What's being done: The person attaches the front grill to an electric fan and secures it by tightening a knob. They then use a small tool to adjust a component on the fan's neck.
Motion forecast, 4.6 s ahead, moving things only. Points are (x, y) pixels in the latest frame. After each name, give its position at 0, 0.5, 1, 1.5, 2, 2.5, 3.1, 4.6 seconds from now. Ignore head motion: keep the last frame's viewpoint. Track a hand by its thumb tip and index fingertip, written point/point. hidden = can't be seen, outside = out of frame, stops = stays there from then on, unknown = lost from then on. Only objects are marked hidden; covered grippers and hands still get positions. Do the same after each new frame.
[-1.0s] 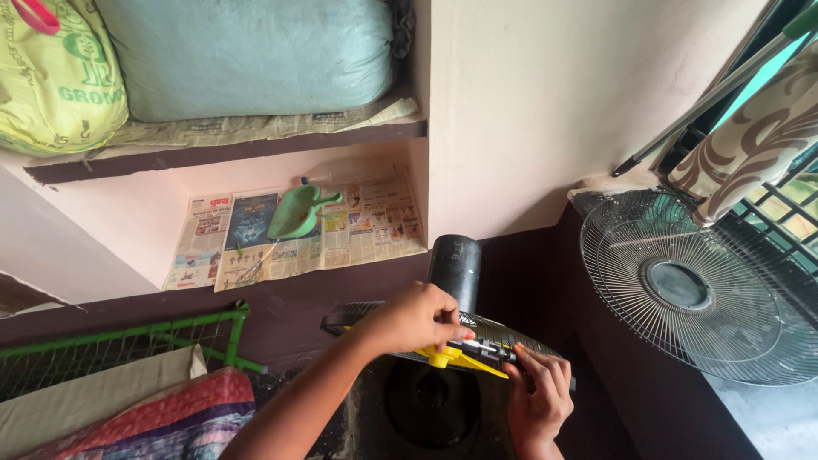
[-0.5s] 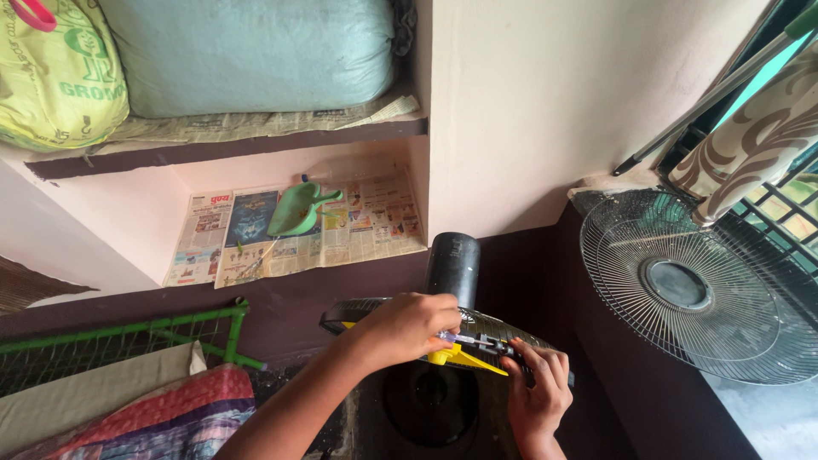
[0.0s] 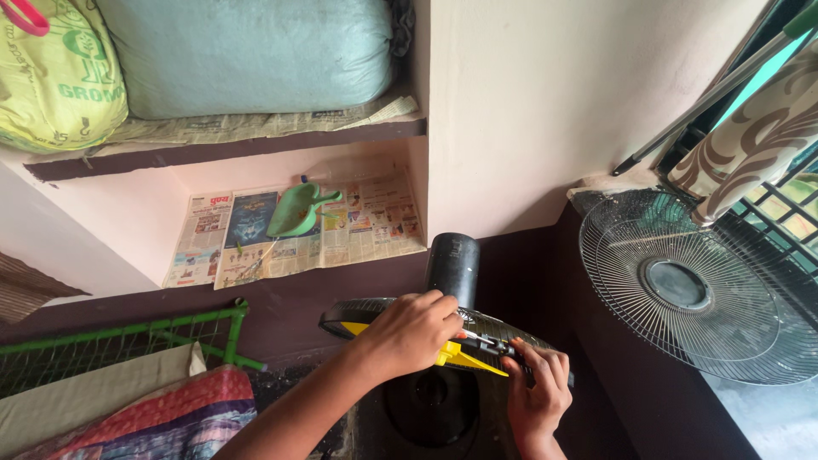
small clear-handled screwdriver: (455, 336) (464, 336) (466, 340) (468, 340) (471, 342) (475, 342) (474, 340) (439, 324)
left hand: (462, 333)/(448, 331) (466, 347)/(454, 334) (475, 335)/(471, 327) (469, 347)/(469, 336) (476, 343)/(466, 342) (475, 341)/(469, 339) (468, 340)/(469, 338) (470, 342)/(480, 337)
right hand: (505, 354)/(519, 341) (504, 353)/(520, 341) (505, 354)/(521, 342) (503, 357)/(520, 344) (505, 358)/(533, 351) (504, 358)/(518, 344) stops

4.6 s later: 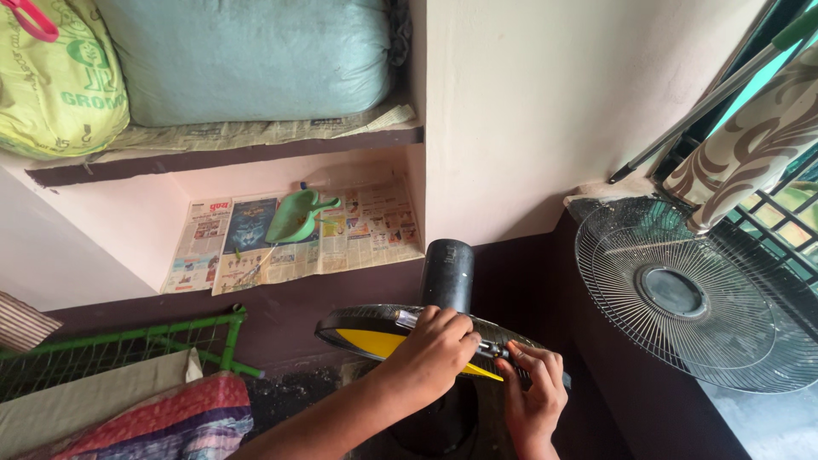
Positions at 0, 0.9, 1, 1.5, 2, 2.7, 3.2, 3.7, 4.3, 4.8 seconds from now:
small clear-handled screwdriver: (432, 328) (427, 330) (426, 331) (422, 337) (410, 318) (412, 311) stops
black plastic fan guard rim ring: (442, 344) (442, 346) (443, 347) (446, 348) (443, 350) (444, 353) (443, 353) (453, 364) (464, 364) (463, 365)
left hand: (463, 346)/(473, 341) (465, 341)/(481, 333) (466, 343)/(480, 341) (471, 350)/(482, 344) (469, 359)/(468, 336) (484, 362)/(485, 341) (486, 363)/(485, 340) (487, 365)/(489, 341) (487, 371)/(486, 344) (488, 373)/(487, 343)
right hand: (500, 361)/(511, 349) (502, 366)/(528, 337) (504, 370)/(520, 347) (509, 371)/(521, 346) (502, 367)/(511, 344) (518, 371)/(527, 351) (519, 364)/(529, 346) (616, 385)/(625, 379) (679, 419)/(675, 413) (663, 424)/(650, 406)

